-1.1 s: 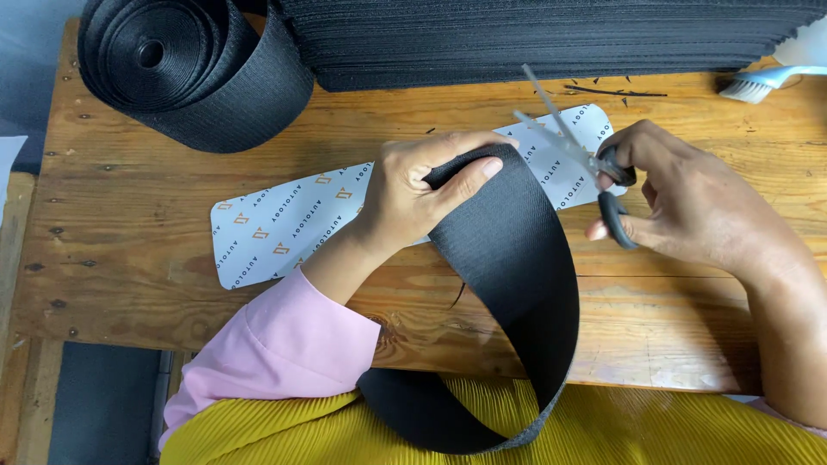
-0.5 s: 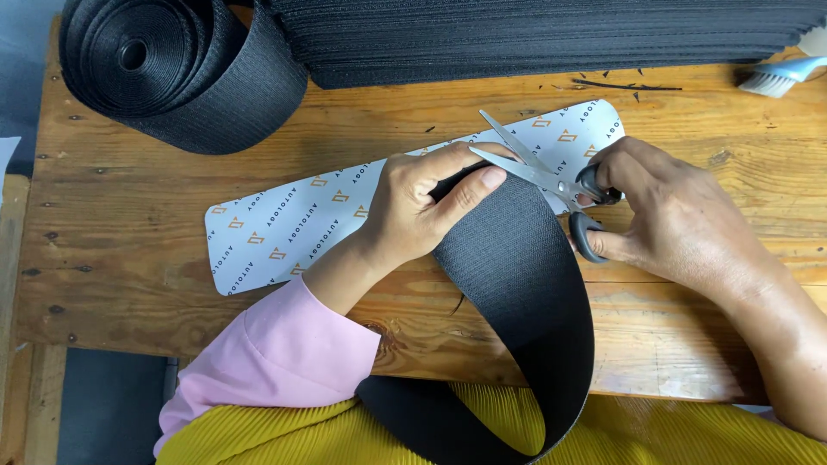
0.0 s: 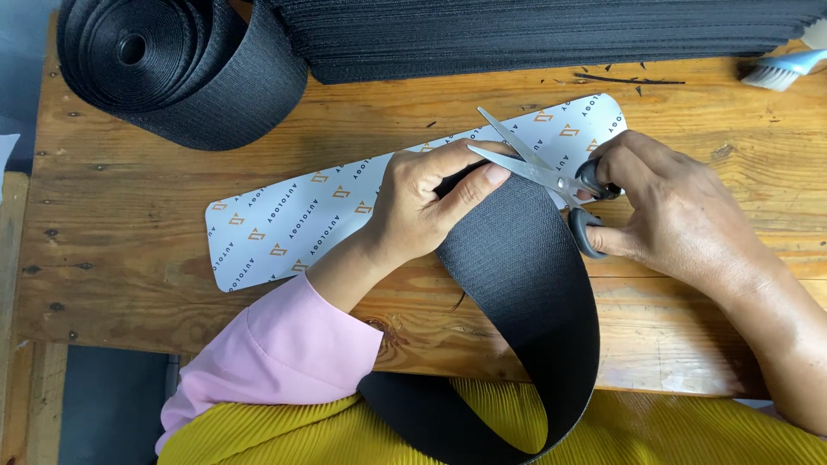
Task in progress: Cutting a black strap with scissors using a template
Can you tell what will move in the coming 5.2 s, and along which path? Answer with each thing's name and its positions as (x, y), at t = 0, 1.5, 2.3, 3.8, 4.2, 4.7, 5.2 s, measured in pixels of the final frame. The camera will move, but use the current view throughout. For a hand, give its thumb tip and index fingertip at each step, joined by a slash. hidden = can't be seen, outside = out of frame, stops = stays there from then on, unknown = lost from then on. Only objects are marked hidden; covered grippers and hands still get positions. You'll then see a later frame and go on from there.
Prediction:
black strap piece: (550, 314) (552, 312) (549, 311) (551, 313) (553, 314) (554, 307) (581, 293)
black-handled scissors: (561, 183) (561, 181) (561, 178) (557, 178) (554, 176) (646, 100) (679, 116)
left hand: (500, 173)/(516, 158) (499, 174)/(516, 156) (498, 171)/(516, 152) (502, 173)/(518, 153) (504, 173)/(517, 158) (499, 167)/(510, 154) (490, 157)/(503, 145)
right hand: (584, 231)/(608, 187) (582, 225)/(613, 185) (585, 223)/(616, 185) (580, 227)/(609, 189) (577, 222)/(607, 194) (646, 157)/(699, 123) (704, 156)/(738, 123)

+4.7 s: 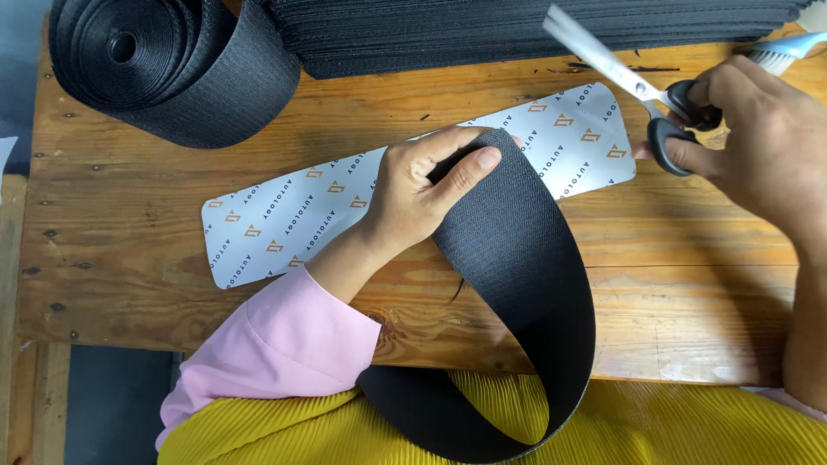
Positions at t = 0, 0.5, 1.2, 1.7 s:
black strap piece: (549, 297) (575, 282) (521, 274) (533, 288)
black-handled scissors: (641, 88) (676, 105) (686, 111) (690, 110)
left hand: (491, 158)/(503, 144) (481, 147)/(495, 135) (444, 109)/(439, 102) (464, 135)/(475, 116)
right hand: (642, 146)/(695, 110) (701, 145)/(735, 110) (702, 165)/(754, 94) (718, 148)/(749, 122)

